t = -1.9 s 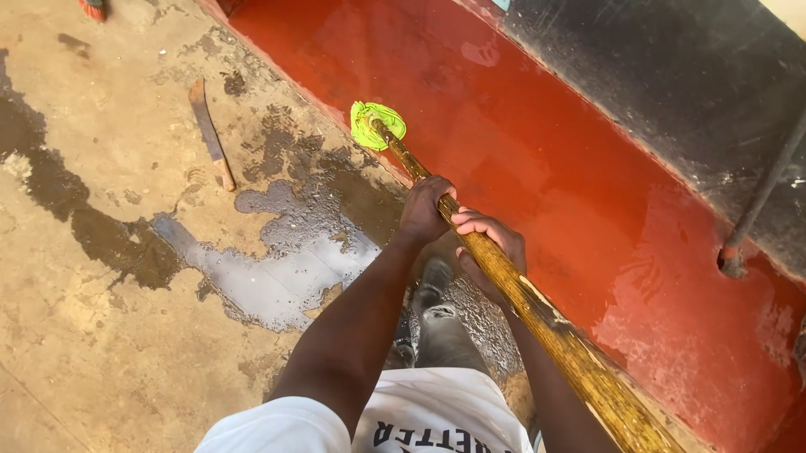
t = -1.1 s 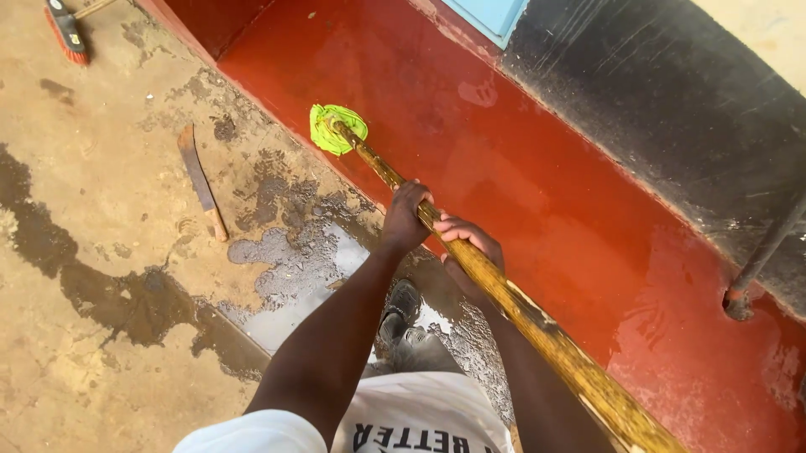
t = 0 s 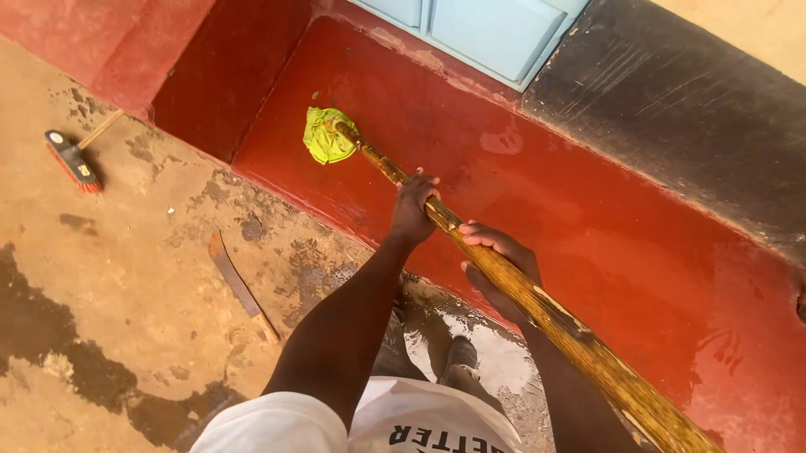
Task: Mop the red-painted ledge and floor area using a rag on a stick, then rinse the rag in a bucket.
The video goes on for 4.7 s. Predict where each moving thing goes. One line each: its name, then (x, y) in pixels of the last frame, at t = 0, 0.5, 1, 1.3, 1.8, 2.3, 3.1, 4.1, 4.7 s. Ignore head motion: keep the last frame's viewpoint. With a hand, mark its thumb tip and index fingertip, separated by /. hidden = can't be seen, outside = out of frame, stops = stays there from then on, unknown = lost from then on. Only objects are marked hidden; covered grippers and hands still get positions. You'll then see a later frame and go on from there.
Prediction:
wooden stick mop with a neon green rag: (438, 213) (485, 212) (490, 223) (536, 226) (611, 236) (556, 218) (556, 219) (651, 233) (594, 209)
left hand: (440, 203)/(434, 200) (493, 204)/(479, 201) (498, 210)/(482, 214) (545, 207)/(528, 213) (605, 234)/(602, 227) (547, 216)/(546, 208) (564, 217)/(544, 210) (626, 240)/(631, 231) (574, 211)/(578, 200)
right hand: (466, 265)/(467, 242) (505, 258)/(514, 242) (542, 244)/(555, 236) (618, 249)/(632, 251) (654, 284)/(681, 284) (576, 270)/(593, 258) (648, 268)/(660, 259) (700, 280)/(720, 281) (635, 255)/(652, 251)

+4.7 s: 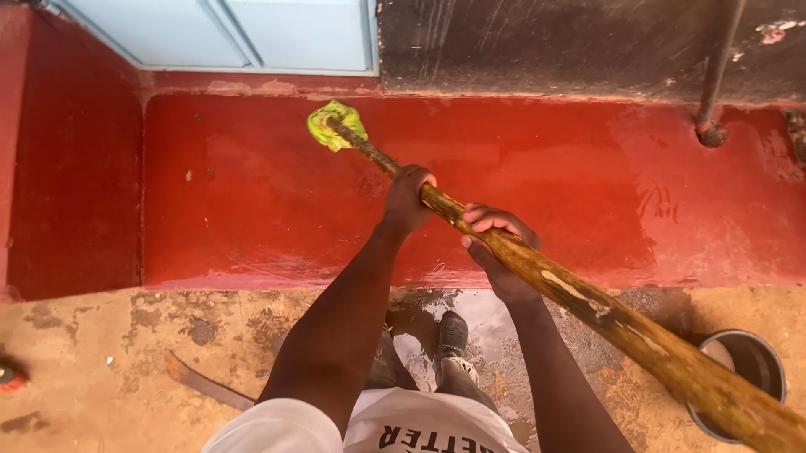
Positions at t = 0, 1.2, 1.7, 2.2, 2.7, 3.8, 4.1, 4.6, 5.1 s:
wooden stick mop with a neon green rag: (433, 199) (527, 222) (524, 222) (492, 230) (491, 260) (487, 283) (445, 285) (448, 265) (451, 278)
left hand: (434, 198)/(430, 188) (530, 219)/(525, 213) (519, 219)/(517, 212) (489, 225)/(486, 217) (486, 251)/(479, 247) (476, 270)/(475, 263) (438, 268)/(436, 265) (443, 250)/(439, 243) (452, 263)/(446, 255)
right hand: (466, 239)/(476, 230) (555, 269)/(572, 264) (542, 263)/(556, 256) (522, 282)/(533, 268) (580, 292)/(578, 283) (573, 318)/(577, 299) (527, 304)/(531, 292) (548, 254)/(563, 246) (538, 256)/(547, 246)

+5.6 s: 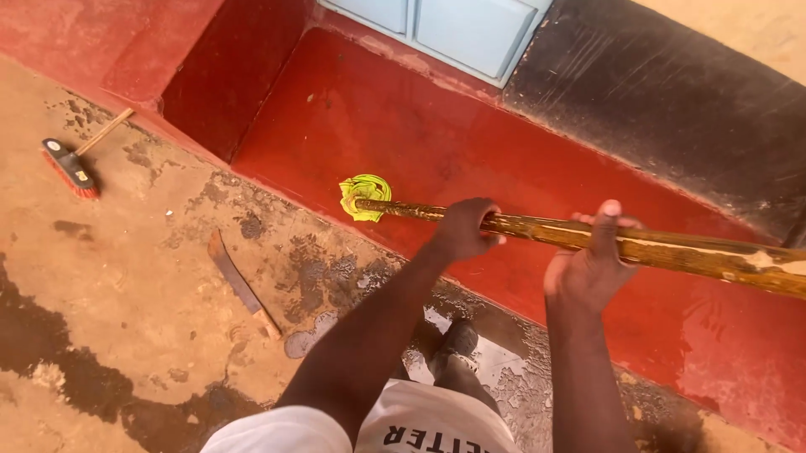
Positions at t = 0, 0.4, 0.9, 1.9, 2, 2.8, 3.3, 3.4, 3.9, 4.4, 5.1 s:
wooden stick mop with a neon green rag: (495, 223) (464, 209) (453, 224) (484, 212) (492, 212) (425, 218) (407, 236) (416, 238) (498, 236) (433, 229) (427, 216)
left hand: (503, 242)/(498, 216) (474, 208)/(466, 201) (460, 235)/(453, 221) (476, 212)/(478, 200) (484, 213)/(487, 200) (422, 212)/(425, 209) (423, 227)/(412, 225) (428, 227)/(420, 226) (499, 231)/(495, 223) (430, 224)/(429, 219) (431, 214)/(428, 207)
right hand: (609, 211)/(616, 227) (505, 210)/(539, 201) (500, 230)/(517, 222) (524, 215)/(564, 213) (536, 213)/(577, 212) (449, 235)/(483, 223) (434, 275)/(441, 263) (446, 280)/(451, 270) (516, 284)/(526, 274) (456, 272)/(459, 255) (462, 250)/(465, 236)

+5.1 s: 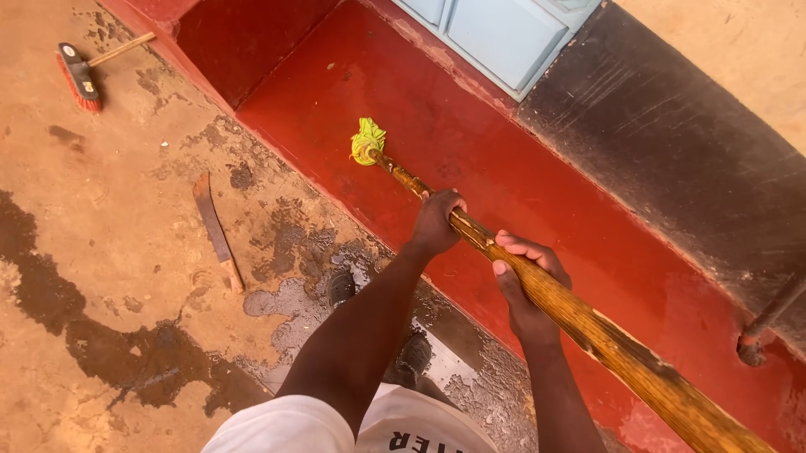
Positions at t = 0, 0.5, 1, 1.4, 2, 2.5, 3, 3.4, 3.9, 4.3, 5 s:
wooden stick mop with a neon green rag: (461, 221) (447, 222) (383, 211) (426, 208) (494, 210) (491, 189) (459, 152) (447, 169) (475, 181) (503, 188) (503, 172)
left hand: (460, 220)/(459, 213) (441, 220)/(443, 212) (397, 211)/(386, 203) (432, 206)/(426, 198) (496, 206)/(491, 197) (487, 190)/(489, 178) (468, 160)/(458, 144) (460, 170)/(443, 159) (491, 172)/(468, 173) (519, 206)/(508, 170) (496, 178)/(501, 170)
right hand: (496, 263)/(503, 250) (468, 267)/(478, 255) (402, 254)/(407, 237) (491, 219)/(493, 216) (517, 247)/(536, 244) (513, 233)/(525, 223) (467, 201)/(479, 185) (480, 206)/(486, 192) (533, 204)/(538, 198) (564, 211)/(572, 205) (568, 207)/(588, 201)

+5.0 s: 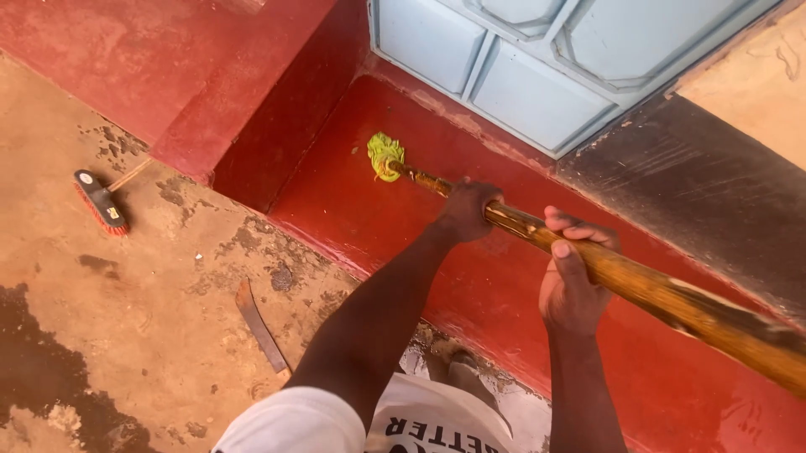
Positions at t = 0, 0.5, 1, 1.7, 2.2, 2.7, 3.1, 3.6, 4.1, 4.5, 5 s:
wooden stick mop with a neon green rag: (497, 214) (478, 214) (457, 222) (447, 212) (444, 234) (447, 244) (407, 245) (391, 246) (402, 267) (435, 258) (454, 236)
left hand: (493, 217)/(496, 209) (478, 238)/(483, 200) (458, 226)/(459, 214) (448, 215)/(444, 206) (447, 230)/(436, 225) (443, 245)/(441, 234) (413, 249)/(406, 238) (401, 240)/(389, 233) (413, 253)/(400, 252) (440, 249)/(427, 240) (440, 230)/(440, 216)
right hand: (559, 242)/(575, 234) (541, 240)/(557, 248) (479, 269)/(490, 257) (487, 232)/(489, 224) (497, 241)/(494, 233) (492, 265)/(496, 255) (435, 281)/(436, 266) (418, 271)/(419, 259) (437, 294)/(434, 280) (482, 273)/(482, 264) (523, 244)/(533, 237)

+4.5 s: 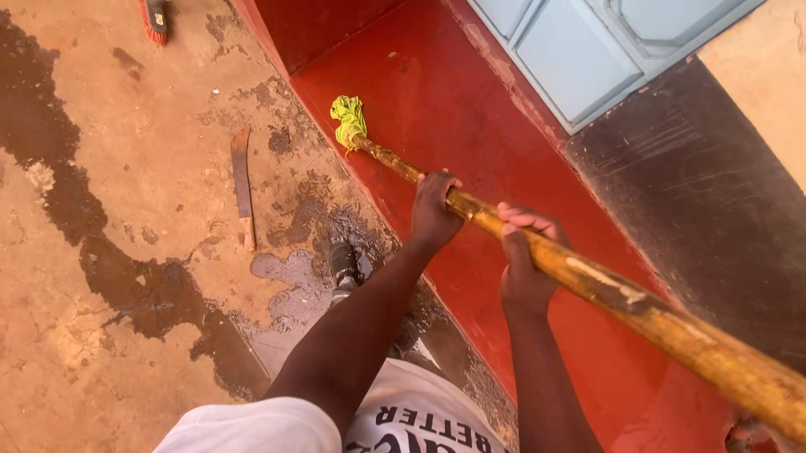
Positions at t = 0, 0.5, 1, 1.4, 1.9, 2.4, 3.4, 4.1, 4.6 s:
wooden stick mop with a neon green rag: (460, 203) (489, 187) (460, 194) (437, 187) (458, 205) (443, 195) (403, 176) (473, 205) (449, 199)
left hand: (466, 199)/(456, 185) (473, 180)/(480, 165) (476, 195)/(454, 180) (449, 184)/(435, 176) (476, 193)/(454, 193) (458, 185)/(442, 185) (418, 170)/(403, 163) (484, 187)/(469, 192) (462, 191)/(448, 187)
right hand: (506, 231)/(510, 221) (565, 214)/(579, 211) (498, 224)/(517, 202) (462, 217)/(473, 215) (500, 244)/(506, 242) (480, 232)/(487, 228) (418, 217)/(420, 206) (513, 249)/(517, 242) (480, 244)/(485, 237)

